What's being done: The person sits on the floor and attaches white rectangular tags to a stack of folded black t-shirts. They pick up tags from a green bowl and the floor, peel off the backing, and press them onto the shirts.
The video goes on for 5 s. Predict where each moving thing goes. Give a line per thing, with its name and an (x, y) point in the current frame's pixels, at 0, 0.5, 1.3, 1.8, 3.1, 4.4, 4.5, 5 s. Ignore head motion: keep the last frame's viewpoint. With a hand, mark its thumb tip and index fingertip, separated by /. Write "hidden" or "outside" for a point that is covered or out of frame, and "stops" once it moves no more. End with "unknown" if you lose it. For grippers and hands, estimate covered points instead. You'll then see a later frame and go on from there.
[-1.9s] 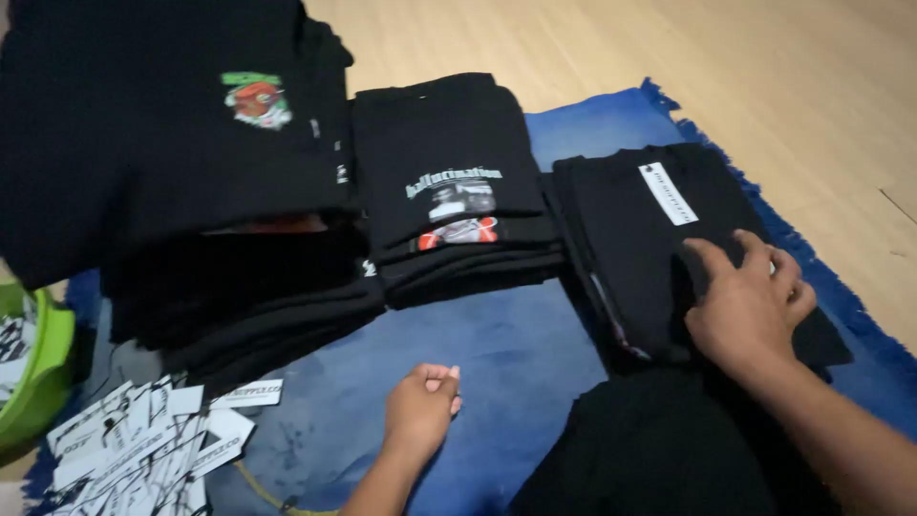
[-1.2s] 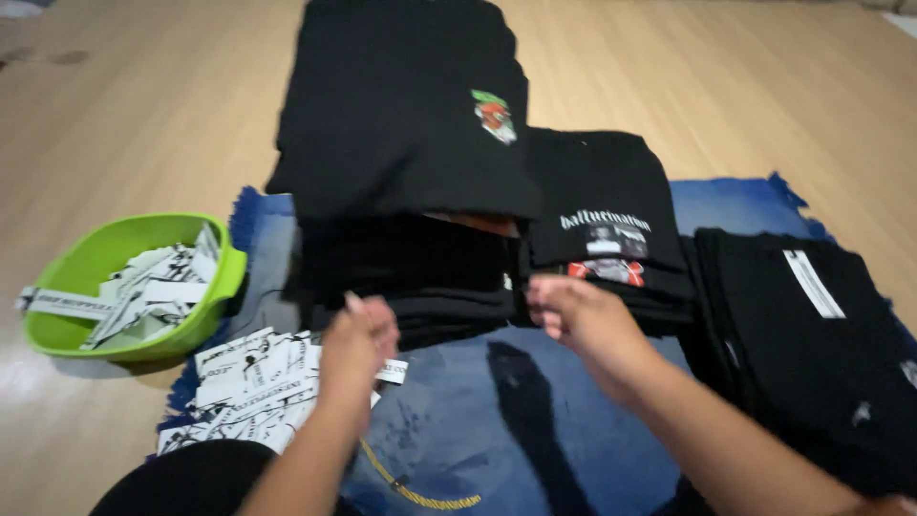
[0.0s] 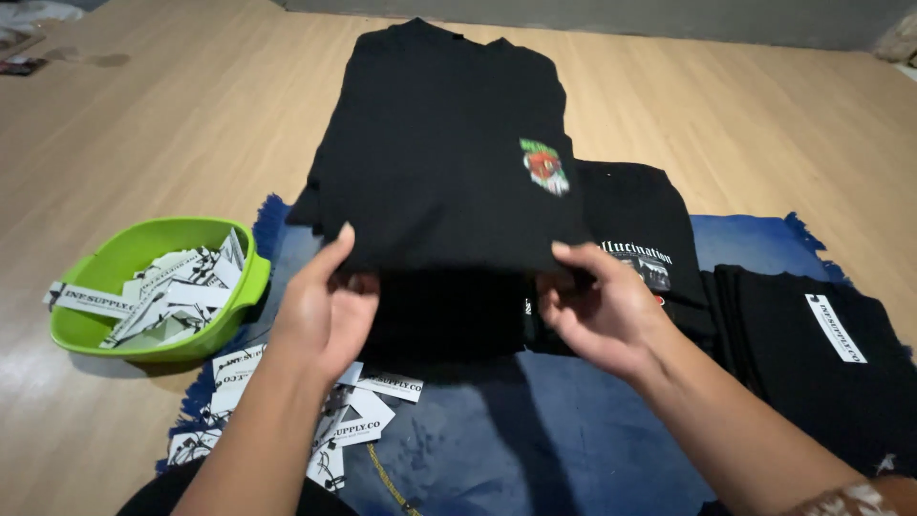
folded black t-shirt with red and green graphic: (447, 151) (465, 228) (551, 413) (568, 472) (551, 484) (541, 457) stops
left hand: (351, 223)/(359, 223) (269, 253)/(351, 247) (442, 427)/(462, 457) (467, 471)/(453, 499) (447, 413)/(412, 386) (355, 181)/(343, 231) (381, 162)/(351, 222) (379, 184)/(352, 214)
right hand: (555, 241)/(563, 258) (661, 225)/(606, 244) (696, 456)/(686, 491) (684, 487)/(669, 502) (639, 456)/(656, 443) (568, 229)/(554, 276) (570, 225)/(558, 276) (572, 225)/(576, 258)

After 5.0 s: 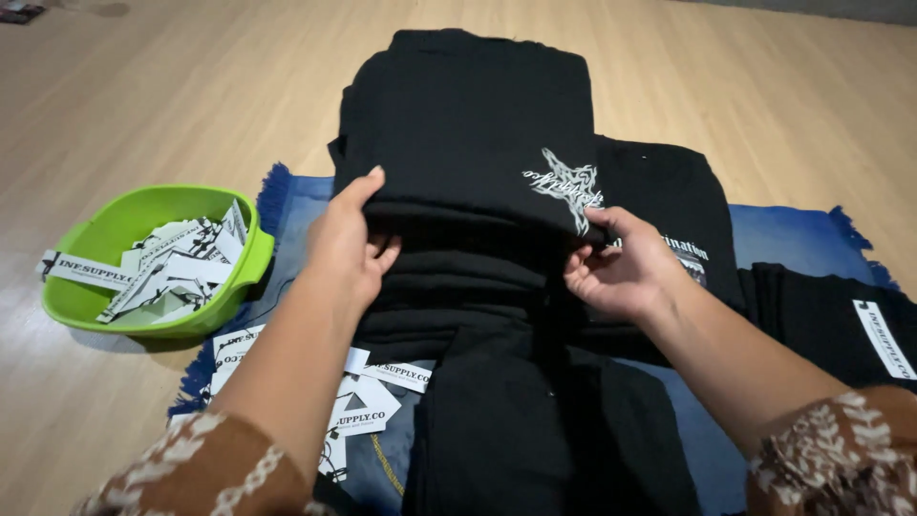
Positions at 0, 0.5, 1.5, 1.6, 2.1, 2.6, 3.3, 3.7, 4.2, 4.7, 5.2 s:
folded black t-shirt with white spiky logo: (473, 132) (457, 206) (628, 453) (607, 462) (603, 496) (594, 488) (577, 492) (569, 489) (568, 479) stops
left hand: (391, 159)/(362, 191) (342, 274)/(300, 263) (477, 420)/(496, 454) (488, 415)/(491, 453) (489, 451)/(382, 364) (520, 353)/(465, 353) (549, 375)/(528, 337) (535, 384)/(514, 341) (514, 348)/(517, 349) (346, 375)/(340, 364) (350, 367)/(343, 360)
right hand: (591, 205)/(594, 240) (594, 267)/(570, 274) outside/(752, 416) (723, 431)/(696, 453) (728, 489)/(711, 481) (665, 390)/(705, 396) (594, 397)/(599, 358) (586, 407)/(588, 365) (587, 389)/(571, 354) (584, 396)/(571, 363) (587, 398)/(573, 365)

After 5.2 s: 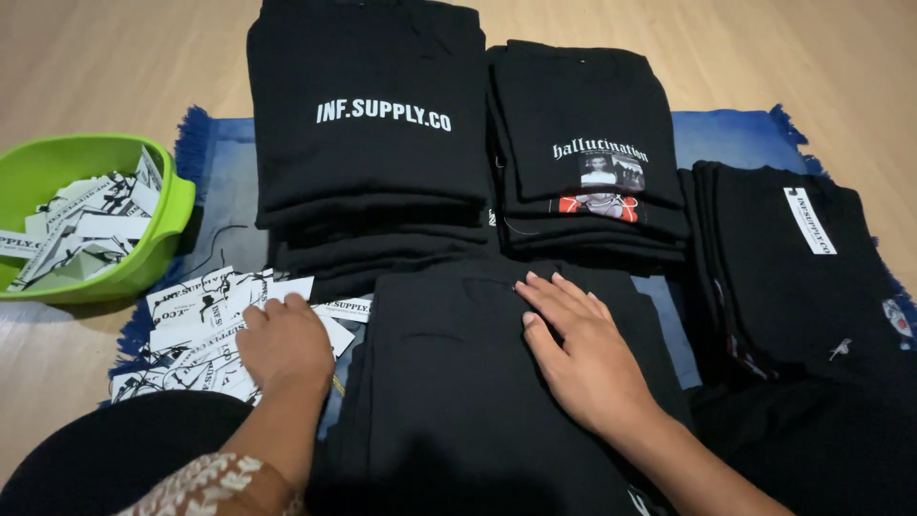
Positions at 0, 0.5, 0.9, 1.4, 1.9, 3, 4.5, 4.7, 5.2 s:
left hand: (299, 322)/(293, 317) (295, 336)/(279, 324) (312, 317)/(306, 314) (288, 344)/(265, 339) (328, 291)/(325, 285) (535, 299)/(529, 306) (502, 272)/(503, 279) (500, 270)/(502, 277) (499, 267)/(503, 270)
right hand: (530, 323)/(519, 295) (532, 323)/(520, 295) (532, 322)/(521, 294) (532, 322)/(520, 294) (534, 322)/(521, 295) (554, 307)/(543, 291) (531, 285)/(526, 280) stops

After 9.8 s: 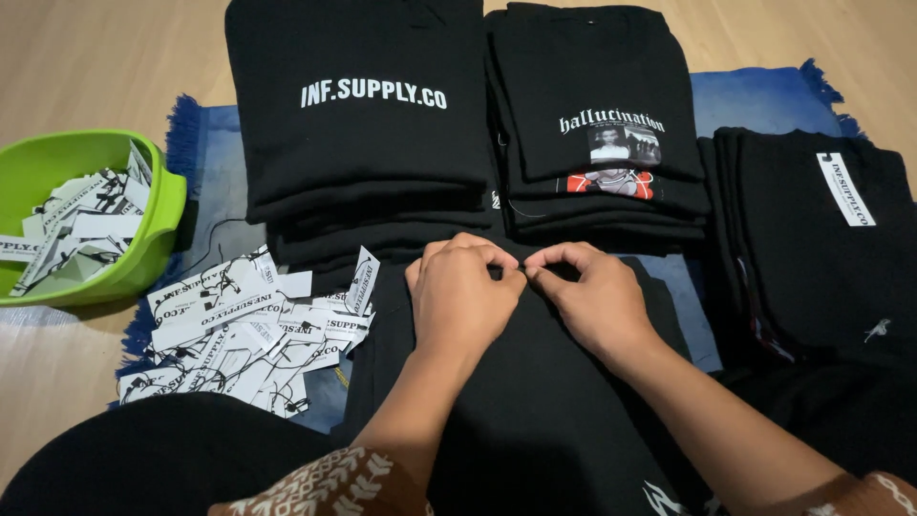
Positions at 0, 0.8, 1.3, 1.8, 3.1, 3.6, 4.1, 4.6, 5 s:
white rectangular brand tag: hidden hidden hidden hidden (406, 284) (456, 282) (505, 269) (556, 307) (572, 305)
left hand: (505, 271)/(513, 274) (507, 273)/(512, 273) (505, 274)/(511, 276) (506, 273)/(510, 276) (504, 272)/(503, 272) (515, 277)/(514, 272) (529, 273)/(505, 254) (509, 287)/(514, 271) (541, 297)/(564, 274)
right hand: (539, 277)/(536, 272) (534, 278)/(529, 274) (532, 276)/(528, 274) (550, 271)/(543, 272) (656, 262)/(661, 256) (649, 250)/(645, 242) (590, 257)/(594, 255) (610, 258)/(606, 256) (634, 259)/(621, 246)

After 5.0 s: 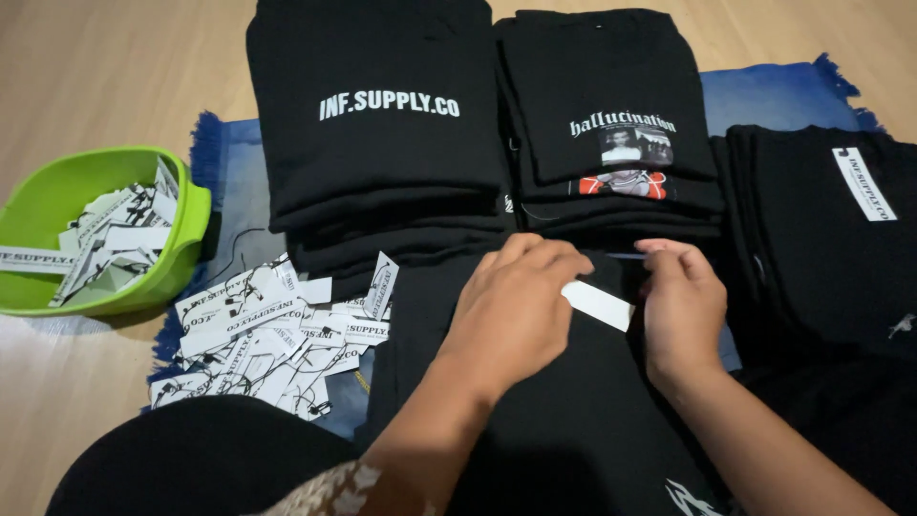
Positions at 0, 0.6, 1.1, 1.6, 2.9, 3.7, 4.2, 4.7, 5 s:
white rectangular brand tag: (592, 302) (528, 303) (571, 322) (537, 298) (532, 287) (534, 281) (532, 282) (534, 297) (536, 293)
left hand: (560, 295)/(583, 272) (521, 322)/(543, 298) (573, 346)/(577, 295) (547, 309)/(552, 275) (537, 297)/(543, 277) (534, 290)/(541, 275) (535, 291)/(542, 274) (550, 308)/(549, 283) (547, 304)/(550, 286)
right hand: (652, 256)/(639, 244) (659, 255)/(643, 244) (634, 256)/(622, 255) (599, 305)/(608, 299) (532, 341)/(577, 342) (535, 339)/(565, 363) (532, 344)/(575, 356) (551, 336)/(572, 271) (576, 340)/(578, 289)

